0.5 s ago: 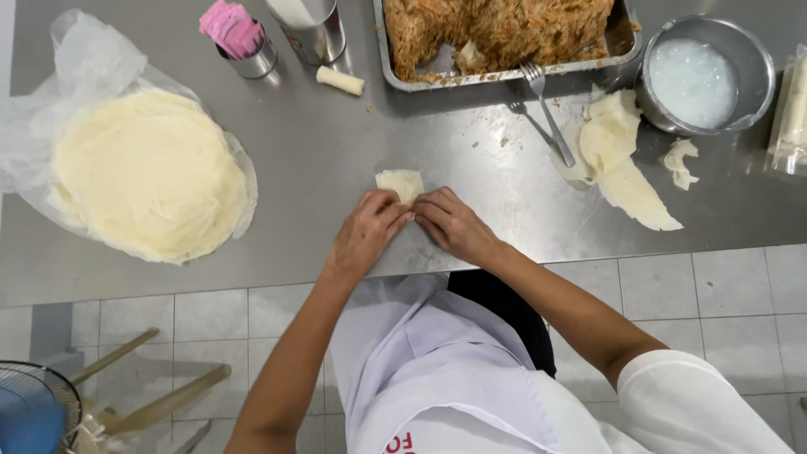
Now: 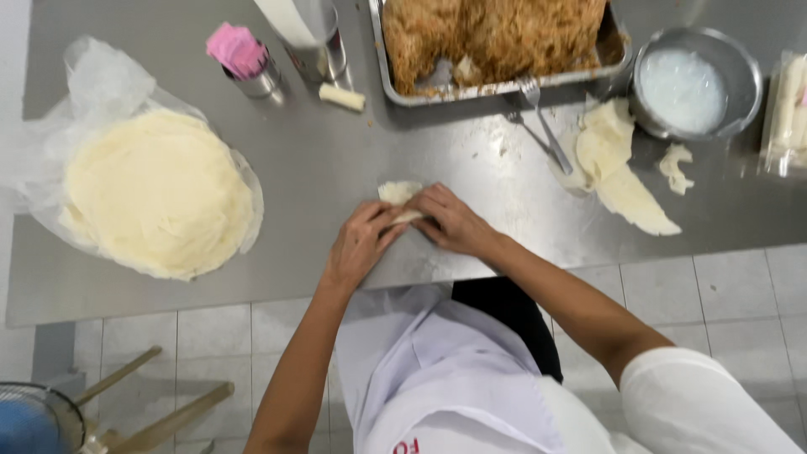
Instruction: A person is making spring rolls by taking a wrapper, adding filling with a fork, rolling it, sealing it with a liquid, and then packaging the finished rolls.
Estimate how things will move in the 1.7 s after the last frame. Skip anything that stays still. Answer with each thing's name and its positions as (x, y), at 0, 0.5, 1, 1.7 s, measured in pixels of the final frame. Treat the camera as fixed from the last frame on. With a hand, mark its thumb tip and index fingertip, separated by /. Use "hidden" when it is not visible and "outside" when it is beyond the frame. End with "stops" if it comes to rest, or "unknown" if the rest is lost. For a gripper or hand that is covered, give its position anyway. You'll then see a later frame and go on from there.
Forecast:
pale spring roll in thin wrapper: (403, 208) (398, 189) (393, 179) (324, 178)
left hand: (409, 227)/(405, 208) (393, 194)/(387, 192) (393, 202)/(391, 184) (335, 183)/(336, 179)
right hand: (413, 221)/(410, 210) (403, 194)/(408, 193) (402, 199)/(396, 181) (342, 194)/(332, 183)

